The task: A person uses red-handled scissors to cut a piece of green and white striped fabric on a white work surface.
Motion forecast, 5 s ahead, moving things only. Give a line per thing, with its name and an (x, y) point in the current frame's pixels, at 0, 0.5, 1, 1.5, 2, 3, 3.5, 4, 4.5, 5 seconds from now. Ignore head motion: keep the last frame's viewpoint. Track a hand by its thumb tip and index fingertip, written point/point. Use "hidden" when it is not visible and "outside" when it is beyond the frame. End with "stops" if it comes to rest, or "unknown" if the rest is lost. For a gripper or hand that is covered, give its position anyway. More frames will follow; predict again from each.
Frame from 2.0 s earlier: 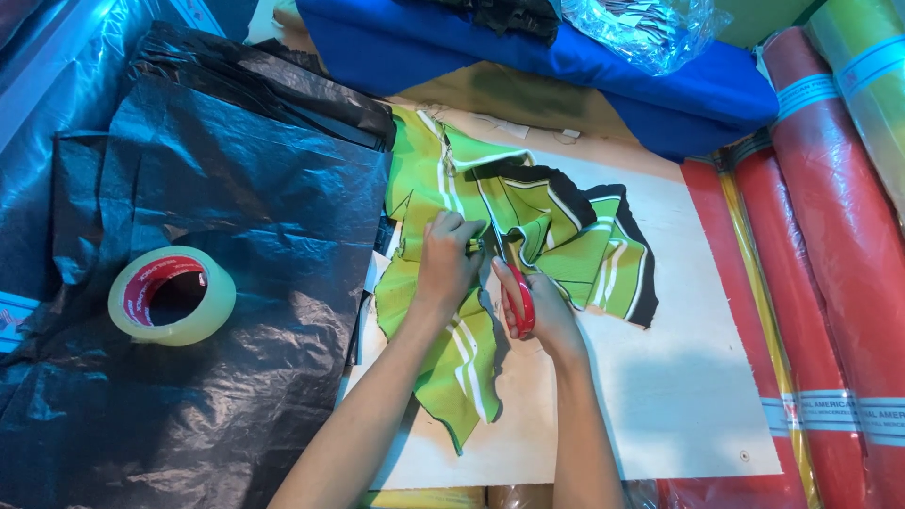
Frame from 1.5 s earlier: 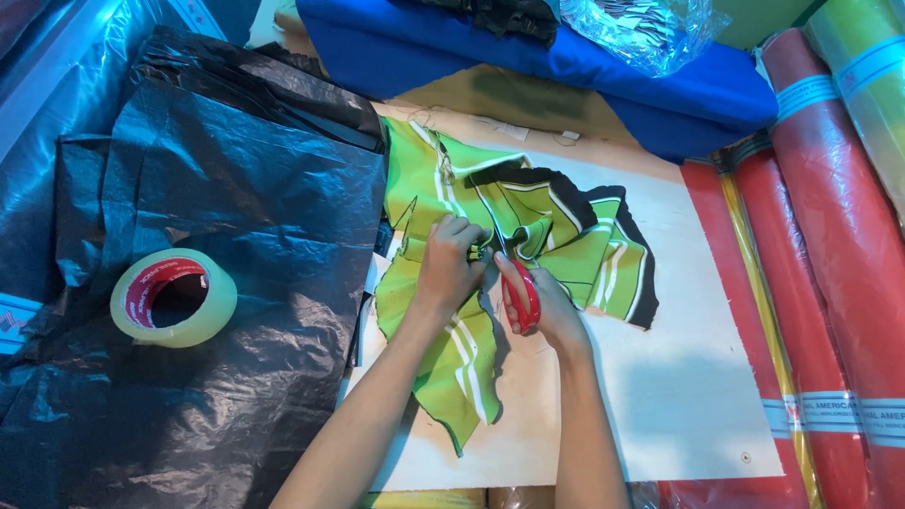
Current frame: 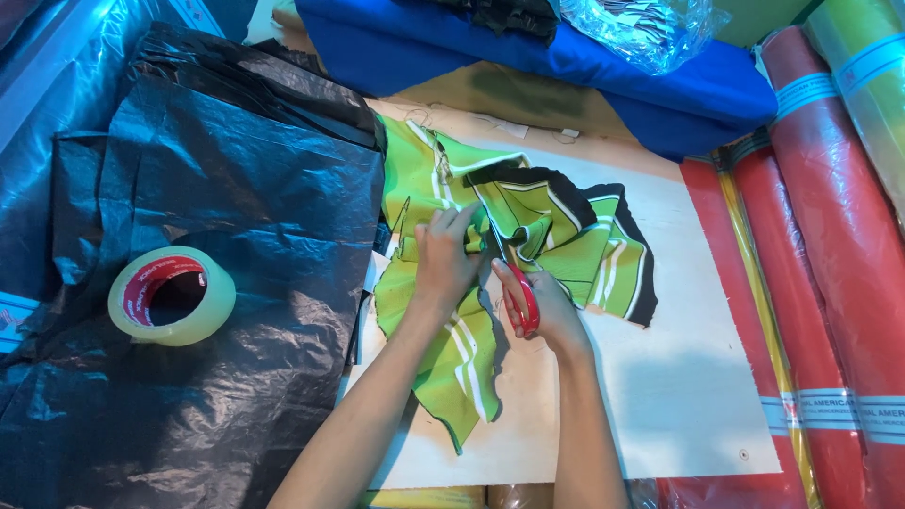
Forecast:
red-handled scissors: (516, 274) (512, 271) (557, 254) (568, 266) (563, 257) (522, 281) stops
left hand: (484, 248)/(480, 216) (480, 253)/(488, 228) (479, 256)/(497, 227) (495, 254)/(507, 222) (498, 271)/(506, 274) (494, 252)/(497, 246) (499, 248)/(504, 240) stops
right hand: (495, 268)/(505, 310) (500, 257)/(503, 306) (572, 236)/(548, 286) (590, 248)/(558, 278) (580, 239)/(561, 258) (539, 253)/(496, 300) (526, 256)/(500, 304) (516, 239)/(501, 285) (512, 250)/(502, 298) (515, 253)/(504, 302)

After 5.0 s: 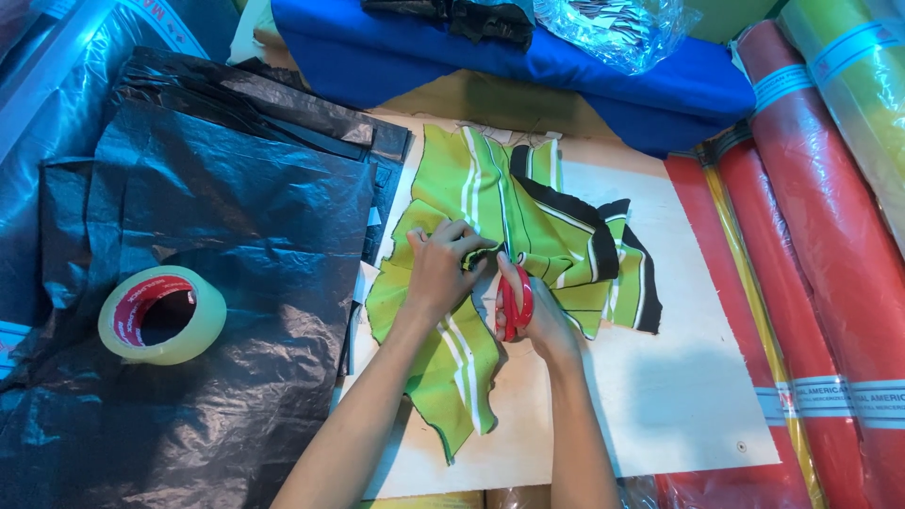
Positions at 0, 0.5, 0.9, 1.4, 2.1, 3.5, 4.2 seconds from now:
left hand: (485, 256)/(490, 249) (486, 256)/(491, 249) (486, 255)/(490, 245) (483, 252)/(487, 239) (482, 251)/(482, 244) (477, 252)/(480, 233) (477, 252)/(480, 235)

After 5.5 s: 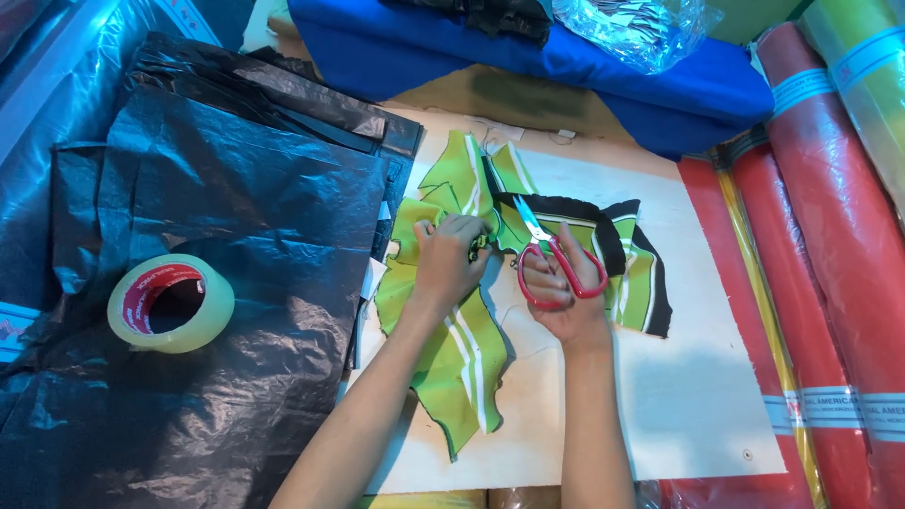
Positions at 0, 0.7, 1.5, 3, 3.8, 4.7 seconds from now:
red-handled scissors: (546, 246) (534, 254) (547, 252) (547, 251) (545, 263) (523, 275)
left hand: (487, 243)/(488, 235) (488, 248)/(495, 236) (491, 251)/(495, 233) (501, 259)/(502, 233) (501, 269)/(503, 250) (501, 251)/(506, 236)
right hand: (561, 226)/(543, 266) (549, 234)/(533, 270) (568, 232)/(545, 264) (571, 232)/(533, 261) (568, 240)/(524, 276) (526, 254)/(505, 299)

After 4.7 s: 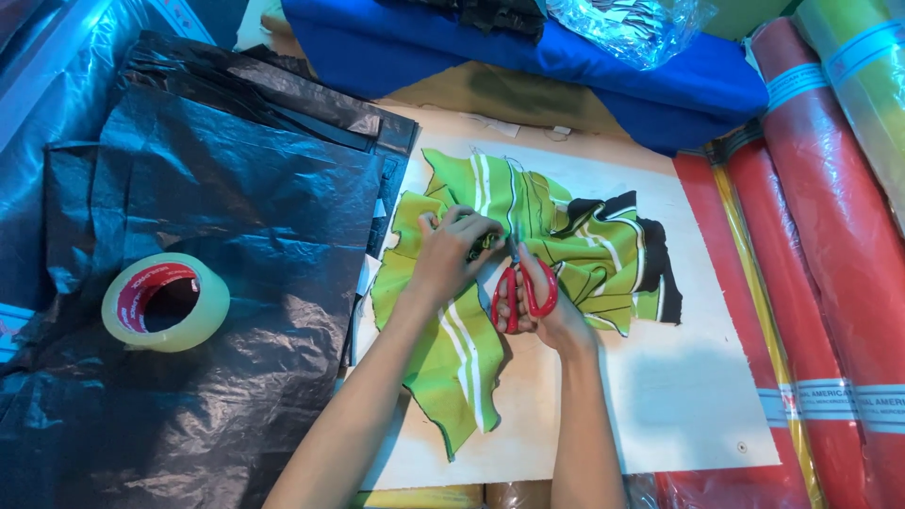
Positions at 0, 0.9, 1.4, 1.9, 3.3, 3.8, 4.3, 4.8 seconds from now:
right hand: (520, 250)/(500, 295) (519, 246)/(494, 294) (511, 249)/(494, 296) (514, 249)/(493, 296) (504, 249)/(491, 295) stops

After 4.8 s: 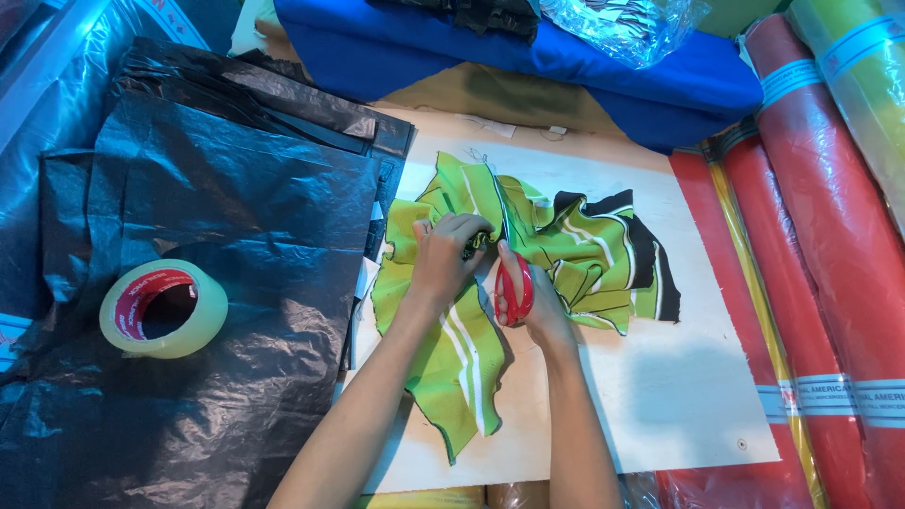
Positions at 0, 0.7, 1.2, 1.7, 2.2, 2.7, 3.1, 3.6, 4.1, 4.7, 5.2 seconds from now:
left hand: (484, 246)/(490, 231) (485, 243)/(488, 219) (480, 248)/(491, 228) (481, 239)/(489, 221) (477, 242)/(489, 222) (478, 239)/(487, 220) (472, 239)/(482, 217) (475, 240)/(485, 218) (475, 228)/(477, 218) (479, 222)/(477, 212) (479, 233)/(478, 204)
right hand: (502, 247)/(493, 294) (496, 255)/(490, 302) (492, 252)/(490, 298) (493, 258)/(498, 303) (489, 255)/(490, 300) (491, 259)/(499, 302) (483, 264)/(493, 305) (483, 261)/(492, 303) (489, 259)/(489, 305) (490, 257)/(483, 302) (500, 252)/(489, 299)

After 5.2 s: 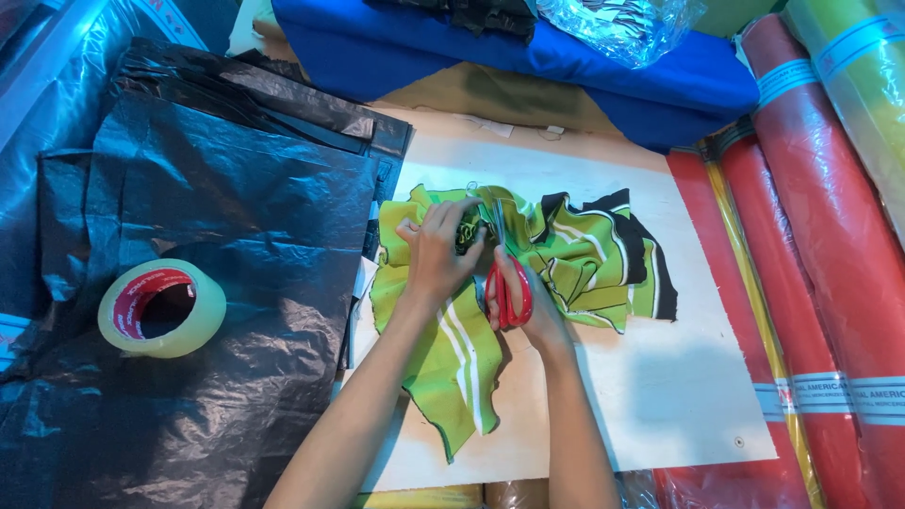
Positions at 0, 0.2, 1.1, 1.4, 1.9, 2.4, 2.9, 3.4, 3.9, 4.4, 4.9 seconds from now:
green and white striped fabric: (509, 242) (499, 237) (499, 226) (504, 233) (509, 240) (509, 240) (509, 240) (510, 237) (507, 239) stops
left hand: (477, 232)/(476, 203) (471, 234)/(469, 202) (473, 248)/(480, 225) (468, 246)/(477, 223) (470, 243)/(480, 220) (474, 239)/(481, 218) (469, 241)/(474, 204) (488, 229)/(482, 191) (475, 216)/(470, 199) (466, 215)/(462, 210) (473, 234)/(481, 210)
right hand: (498, 250)/(486, 297) (519, 249)/(497, 298) (536, 238)/(504, 277) (506, 256)/(492, 306) (488, 262)/(494, 302) (485, 265)/(502, 299) (484, 269)/(499, 300) (503, 253)/(503, 297) (502, 258)/(502, 305) (495, 264)/(502, 305) (490, 271)/(501, 312)

